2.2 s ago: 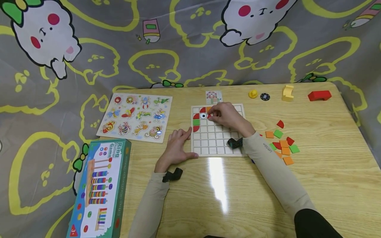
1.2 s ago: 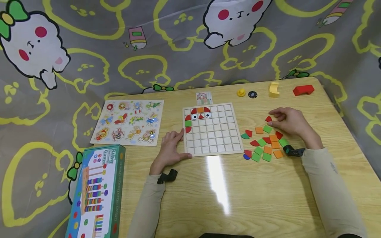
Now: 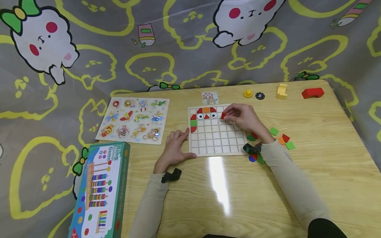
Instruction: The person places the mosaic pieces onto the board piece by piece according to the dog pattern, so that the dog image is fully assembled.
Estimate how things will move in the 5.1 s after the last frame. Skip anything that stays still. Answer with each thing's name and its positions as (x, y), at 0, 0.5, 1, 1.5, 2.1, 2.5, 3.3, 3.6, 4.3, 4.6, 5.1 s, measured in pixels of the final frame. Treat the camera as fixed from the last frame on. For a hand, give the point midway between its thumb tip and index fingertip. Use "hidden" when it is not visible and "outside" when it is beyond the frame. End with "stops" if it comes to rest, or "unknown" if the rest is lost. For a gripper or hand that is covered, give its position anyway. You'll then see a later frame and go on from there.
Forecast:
red quarter-circle tile: (223, 116) (213, 121) stops
red quarter-circle tile: (254, 136) (254, 136) (254, 136) (254, 136) (255, 134) (248, 123) (215, 128) stops
right hand: (231, 116) (219, 120) (221, 120) (270, 123) (260, 134) (252, 124) (220, 125) (221, 126) (283, 129) (286, 135) (288, 136)

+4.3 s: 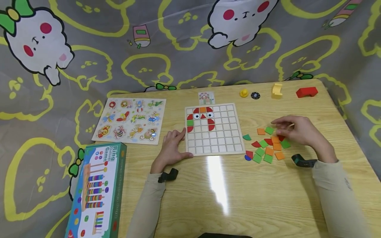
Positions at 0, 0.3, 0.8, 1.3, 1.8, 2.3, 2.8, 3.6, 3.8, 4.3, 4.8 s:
red quarter-circle tile: (281, 138) (279, 136) (280, 135) (280, 136) (273, 136) (263, 134) (260, 135) (207, 113) (200, 115) (197, 122) (197, 122)
right hand: (278, 128) (281, 134) (282, 135) (283, 133) (282, 136) (271, 132) (264, 133) (211, 112) (204, 115) (202, 122) (219, 117)

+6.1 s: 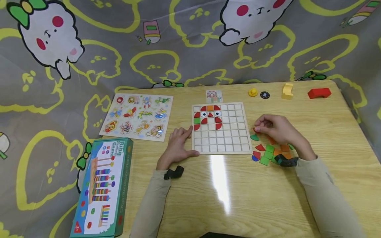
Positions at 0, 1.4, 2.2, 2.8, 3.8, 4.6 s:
red quarter-circle tile: (257, 129) (204, 126) stops
orange square tile: (263, 130) (263, 130) (263, 130) (264, 127) (221, 119) (212, 126)
right hand: (259, 128) (212, 126) (213, 125) (265, 126) (228, 118) (217, 127)

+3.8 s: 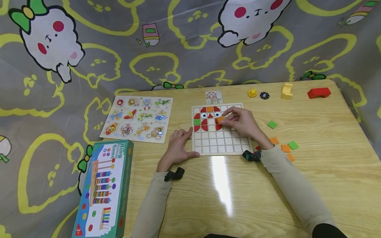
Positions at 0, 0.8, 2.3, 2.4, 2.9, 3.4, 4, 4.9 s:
orange square tile: (221, 120) (212, 127) stops
green square tile: (272, 125) (272, 125) (269, 119) (259, 119) (219, 131) (212, 134) stops
right hand: (228, 119) (217, 128) (269, 119) (262, 119) (224, 132) (219, 135) (253, 131) (277, 148)

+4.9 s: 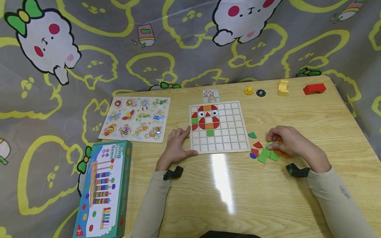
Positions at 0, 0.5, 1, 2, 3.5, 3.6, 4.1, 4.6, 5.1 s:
green square tile: (269, 145) (255, 136) (214, 137) (211, 139) stops
green square tile: (266, 153) (266, 153) (266, 153) (266, 153) (218, 143) (215, 145) (212, 146) stops
right hand: (273, 145) (260, 135) (221, 136) (247, 139) (224, 144) (220, 146) (218, 146) (226, 141) (275, 139)

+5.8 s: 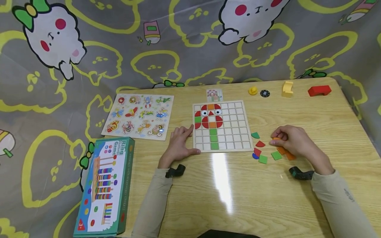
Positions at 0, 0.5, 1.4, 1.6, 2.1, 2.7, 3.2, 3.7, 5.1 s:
orange square tile: (276, 139) (246, 127) (220, 131) stops
orange square tile: (286, 143) (286, 143) (286, 143) (286, 143) (288, 144) (282, 138) (271, 129) (225, 134) (221, 139)
right hand: (276, 139) (252, 125) (226, 132) (232, 130) (291, 138) (288, 138) (276, 128) (232, 135) (286, 149)

